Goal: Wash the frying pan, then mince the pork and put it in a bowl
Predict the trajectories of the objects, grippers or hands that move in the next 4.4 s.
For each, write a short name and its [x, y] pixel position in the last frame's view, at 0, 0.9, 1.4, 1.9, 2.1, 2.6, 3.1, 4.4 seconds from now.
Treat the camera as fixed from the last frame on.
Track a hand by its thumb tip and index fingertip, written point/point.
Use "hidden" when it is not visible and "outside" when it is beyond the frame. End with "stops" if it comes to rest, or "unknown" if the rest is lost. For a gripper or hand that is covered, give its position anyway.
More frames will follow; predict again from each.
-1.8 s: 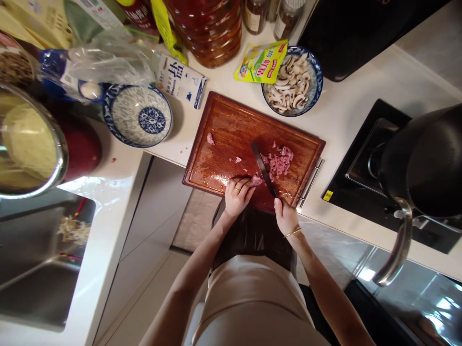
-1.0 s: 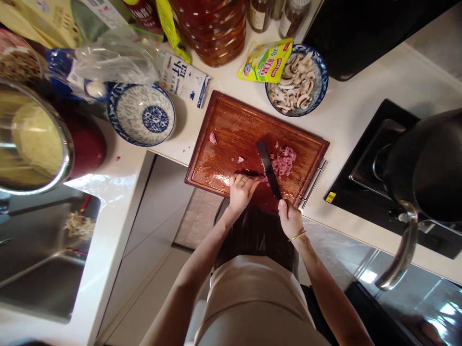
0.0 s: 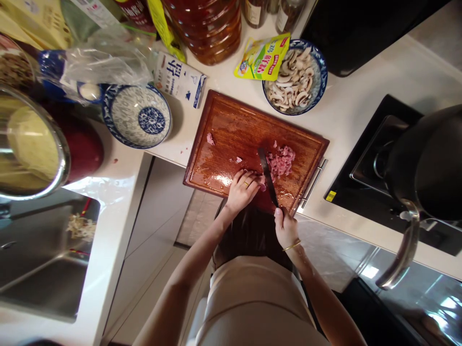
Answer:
black cleaver: [268, 176] [265, 176] [259, 159] [263, 173] [264, 174] [264, 162] [264, 176] [263, 158]
right hand: [278, 210]/[275, 213] [278, 205]/[277, 208] [272, 189]/[270, 191] [275, 203]/[273, 202] [274, 205]/[272, 206] [274, 194]/[271, 197] [272, 204]/[271, 205] [272, 191]/[267, 196]

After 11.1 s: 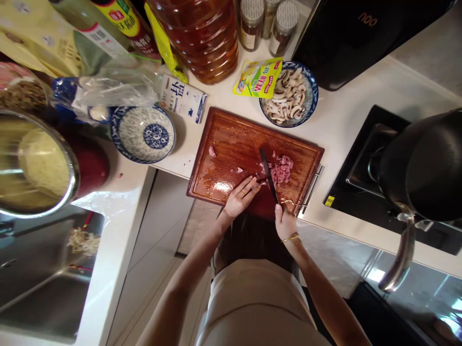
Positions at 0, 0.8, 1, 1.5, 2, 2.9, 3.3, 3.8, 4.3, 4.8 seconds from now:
black cleaver: hidden [257, 183] [259, 185] [251, 166] [257, 179] [254, 177] [267, 176] [259, 187] [259, 186] [285, 170]
left hand: [253, 194]/[259, 187] [251, 191]/[255, 187] [252, 193]/[257, 188] [252, 193]/[257, 186] [251, 193]/[257, 186] [250, 192]/[256, 187] [250, 195]/[257, 189] [251, 196]/[256, 190] [250, 193]/[255, 188] [259, 177]/[261, 172]

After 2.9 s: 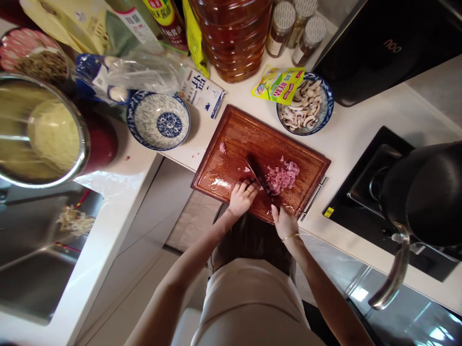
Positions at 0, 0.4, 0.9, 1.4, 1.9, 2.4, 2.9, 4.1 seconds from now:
black cleaver: [260, 179] [273, 179] [263, 189] [264, 188] [293, 176] [266, 184] [275, 192] [301, 186]
chopped raw pork: [282, 178] [286, 176] [280, 178] [279, 178] [282, 178] [289, 172] [284, 174] [281, 183]
left hand: [255, 193]/[261, 188] [254, 196]/[262, 191] [256, 196]/[261, 191] [255, 194]/[260, 189] [268, 179]/[271, 174] [299, 190]/[290, 189] [289, 166]/[283, 169] [257, 171]/[256, 165]
right hand: [273, 208]/[278, 210] [283, 210]/[279, 209] [278, 217]/[280, 220] [278, 213]/[279, 213] [299, 206]/[293, 206] [286, 208]/[290, 200] [293, 213]/[295, 208] [309, 217]/[300, 218]

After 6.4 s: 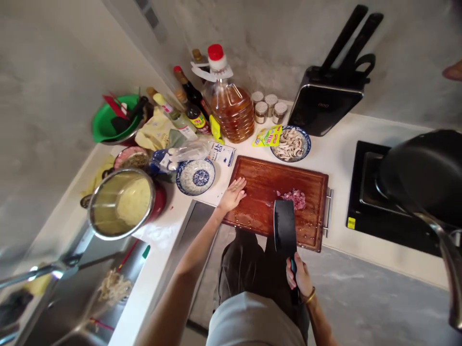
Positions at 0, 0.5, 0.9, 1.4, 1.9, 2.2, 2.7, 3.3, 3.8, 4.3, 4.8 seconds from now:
black cleaver: [285, 227] [265, 220] [249, 211] [239, 210] [137, 256] [68, 306] [136, 245] [296, 219] [310, 212] [310, 204] [303, 203]
small pork scrap: [240, 189] [240, 189] [240, 189] [234, 196] [110, 258] hidden hidden hidden hidden hidden hidden
left hand: [243, 191]/[247, 182] [232, 203]/[228, 188] [236, 206]/[232, 190] [234, 207]/[231, 191] [149, 268]/[123, 258] outside [98, 263]/[81, 256] [259, 219]/[260, 203] [280, 216]/[276, 199] [283, 210]/[274, 194] [272, 215]/[267, 200]
right hand: [294, 252]/[287, 265] [266, 244]/[257, 253] [250, 233]/[242, 243] [240, 231]/[233, 243] [165, 266]/[177, 279] [90, 297]/[108, 299] [155, 252]/[169, 264] [294, 248]/[290, 256] [316, 244]/[308, 245] [319, 234]/[314, 237] [315, 231]/[312, 235]

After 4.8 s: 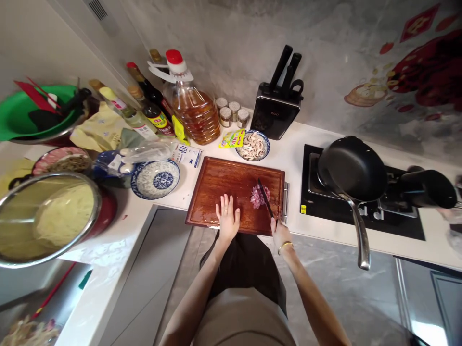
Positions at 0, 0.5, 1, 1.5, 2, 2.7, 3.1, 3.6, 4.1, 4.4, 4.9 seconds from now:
black cleaver: [265, 198] [262, 202] [259, 213] [259, 207] [262, 204] [274, 198] [274, 196] [262, 201] [268, 203] [264, 213] [263, 215]
right hand: [274, 220]/[273, 225] [270, 225]/[269, 232] [268, 229]/[270, 234] [271, 230]/[272, 233] [274, 224]/[275, 228] [280, 221]/[279, 226] [280, 220]/[279, 225] [273, 222]/[273, 226] [279, 228]/[276, 231] [277, 229]/[278, 231] [278, 234]/[281, 235]

